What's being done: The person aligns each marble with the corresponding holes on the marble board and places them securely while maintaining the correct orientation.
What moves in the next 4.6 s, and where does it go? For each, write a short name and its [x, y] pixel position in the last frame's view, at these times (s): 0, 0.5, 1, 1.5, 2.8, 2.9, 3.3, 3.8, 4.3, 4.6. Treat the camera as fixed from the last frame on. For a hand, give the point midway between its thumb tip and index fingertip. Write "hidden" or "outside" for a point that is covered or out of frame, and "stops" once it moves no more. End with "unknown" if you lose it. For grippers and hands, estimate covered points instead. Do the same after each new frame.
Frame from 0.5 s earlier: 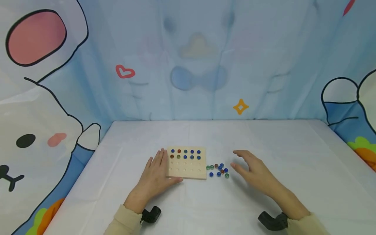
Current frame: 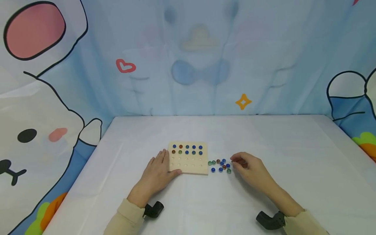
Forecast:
green glass marble: [229, 171] [229, 171] [228, 170] [228, 169] [213, 161] [210, 160] [200, 158] [185, 157] [176, 157] [173, 157]
right hand: [241, 160] [238, 166] [236, 169] [236, 168] [223, 160] [220, 159] [210, 157] [196, 156] [187, 155] [185, 156]

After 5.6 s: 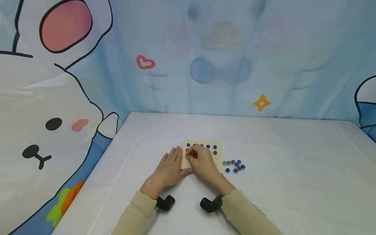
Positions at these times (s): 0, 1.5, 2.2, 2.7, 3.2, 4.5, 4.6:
right hand: [198, 154] [203, 151] [225, 148] [241, 149] [251, 152] [252, 164] [252, 165]

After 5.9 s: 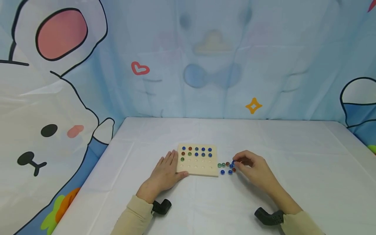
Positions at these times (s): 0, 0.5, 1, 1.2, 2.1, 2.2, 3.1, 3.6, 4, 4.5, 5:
blue glass marble: [234, 161] [226, 158] [216, 157] [211, 157] [194, 158] [192, 159] stops
right hand: [243, 160] [235, 156] [225, 155] [221, 155] [204, 156] [202, 157] stops

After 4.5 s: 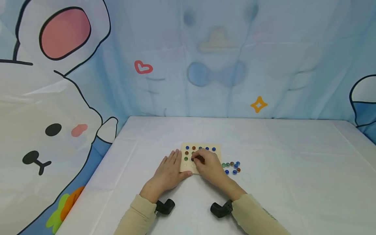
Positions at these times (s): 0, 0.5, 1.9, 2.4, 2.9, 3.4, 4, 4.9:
right hand: [203, 157] [205, 156] [230, 153] [242, 153] [247, 156] stops

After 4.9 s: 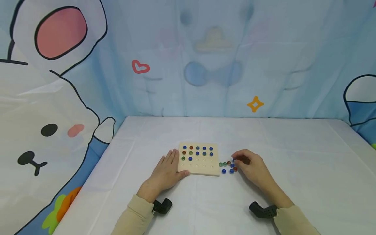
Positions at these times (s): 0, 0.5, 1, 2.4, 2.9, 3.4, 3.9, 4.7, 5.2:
blue glass marble: [233, 161] [229, 157] [218, 155] [196, 158] stops
right hand: [243, 157] [238, 154] [226, 153] [206, 158] [206, 157] [207, 156] [209, 156] [220, 154] [230, 155]

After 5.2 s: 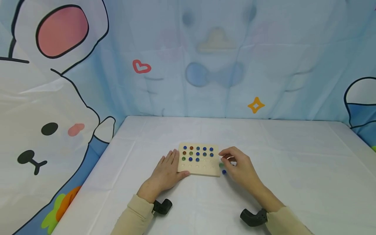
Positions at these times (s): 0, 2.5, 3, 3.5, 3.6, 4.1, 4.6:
red-brown glass marble: hidden [235, 168] [235, 168] [235, 167] [235, 167] [235, 164] [231, 162]
right hand: [230, 156] [243, 167] [244, 166] [244, 165] [244, 165] [244, 163] [241, 160]

